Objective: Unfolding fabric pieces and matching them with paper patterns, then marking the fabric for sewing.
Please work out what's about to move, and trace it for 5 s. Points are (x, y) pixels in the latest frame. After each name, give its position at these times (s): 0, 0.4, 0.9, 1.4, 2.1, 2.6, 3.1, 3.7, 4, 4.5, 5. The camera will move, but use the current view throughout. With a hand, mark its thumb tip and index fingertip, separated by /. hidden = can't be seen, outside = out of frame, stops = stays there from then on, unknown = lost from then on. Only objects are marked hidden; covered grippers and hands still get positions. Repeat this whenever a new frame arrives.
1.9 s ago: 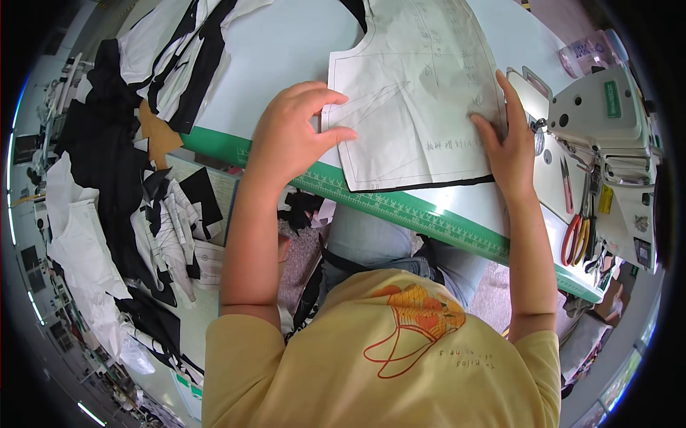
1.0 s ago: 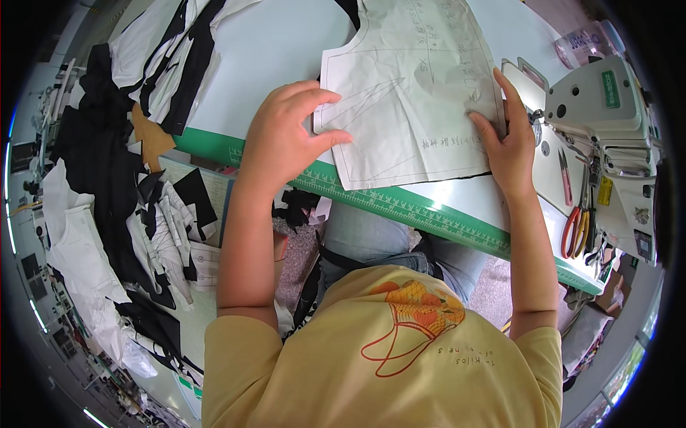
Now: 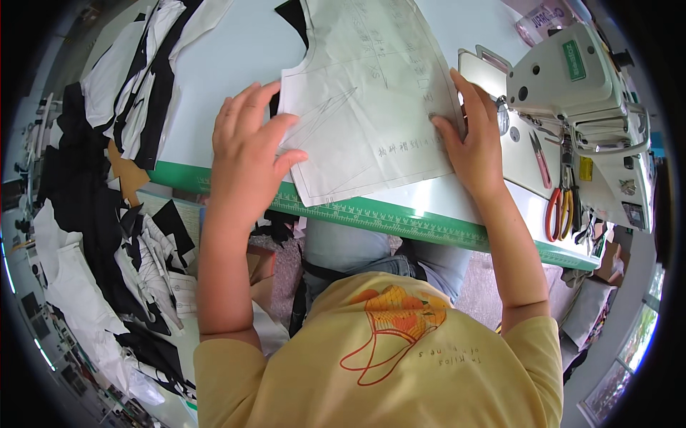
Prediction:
white paper pattern: (370, 102) (358, 93) (362, 81) (363, 88) (363, 88) (363, 88) (363, 88) (367, 90) (360, 85) (367, 80) (367, 80)
left hand: (297, 154)/(290, 121) (324, 163)/(324, 138) (332, 163)/(326, 136) (320, 166)/(320, 139) (328, 154)/(331, 132) (352, 130)/(365, 105) (352, 128)/(362, 103) (356, 130)/(363, 103) (364, 141)/(363, 100) (366, 140)/(363, 100) (366, 146)/(364, 98)
right hand: (441, 118)/(453, 73) (433, 119)/(422, 96) (351, 144)/(339, 99) (351, 148)/(346, 91) (358, 154)/(353, 92) (404, 112)/(401, 93) (435, 201)/(428, 178) (443, 189)/(441, 168) (415, 205)/(412, 174) (407, 211)/(407, 181) (403, 221)/(406, 194)

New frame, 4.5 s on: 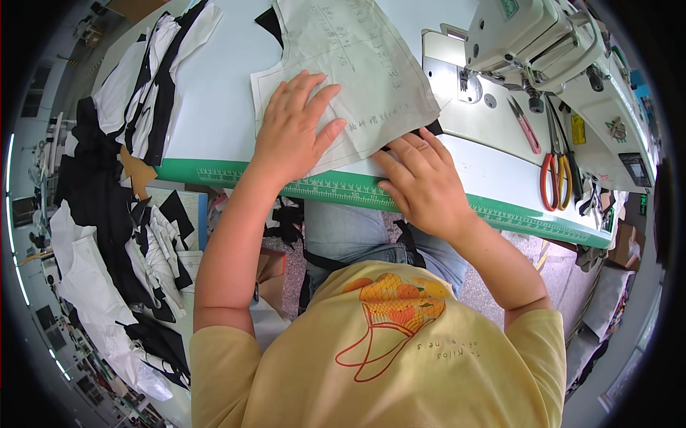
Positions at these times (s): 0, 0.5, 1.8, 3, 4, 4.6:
left hand: (341, 122)/(335, 88) (342, 129)/(335, 85) (320, 130)/(332, 82) (319, 134)/(321, 86) (352, 137)/(345, 85) (352, 139)/(345, 86)
right hand: (386, 185)/(381, 154) (381, 193)/(379, 165) (580, 204)/(584, 199) (525, 65)/(536, 50) (341, 39)/(336, 47) (361, 56)/(361, 63)

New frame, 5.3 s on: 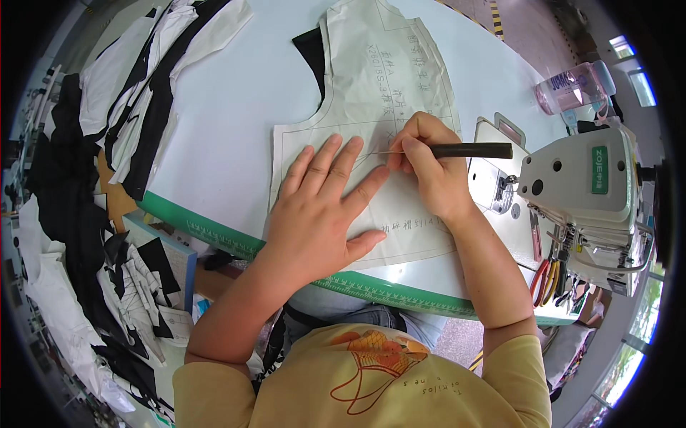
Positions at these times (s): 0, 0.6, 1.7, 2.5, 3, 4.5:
white paper pattern: (373, 139) (373, 139) (367, 138) (407, 86) (414, 59) (130, 104)
black fabric piece: (369, 142) (369, 142) (361, 139) (379, 112) (418, 120) (357, 141)
awl with dark handle: (450, 150) (426, 130) (425, 119) (449, 122) (481, 129) (557, 221)
left hand: (376, 232)/(387, 169) (355, 226)/(362, 177) (307, 170)/(284, 156) (422, 169)/(434, 142) (459, 195)/(465, 150) (85, 176)/(78, 158)
right hand: (407, 141)/(406, 152) (395, 134)/(394, 147) (391, 128)/(390, 140) (388, 134)/(391, 130) (407, 132)/(395, 123) (556, 239)/(563, 220)

